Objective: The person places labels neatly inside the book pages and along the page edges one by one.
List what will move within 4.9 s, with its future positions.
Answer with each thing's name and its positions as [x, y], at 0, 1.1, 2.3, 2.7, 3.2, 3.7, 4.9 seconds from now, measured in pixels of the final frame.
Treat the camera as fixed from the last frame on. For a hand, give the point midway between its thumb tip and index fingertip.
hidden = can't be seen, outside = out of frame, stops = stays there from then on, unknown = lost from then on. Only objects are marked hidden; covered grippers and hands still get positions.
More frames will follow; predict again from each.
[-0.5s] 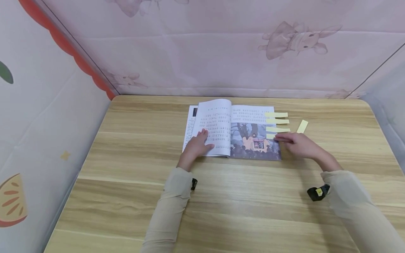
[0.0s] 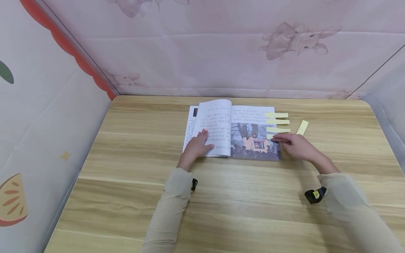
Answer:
right hand: [274, 140] [275, 141] [275, 141] [275, 141] [274, 141] [273, 141] [284, 134]

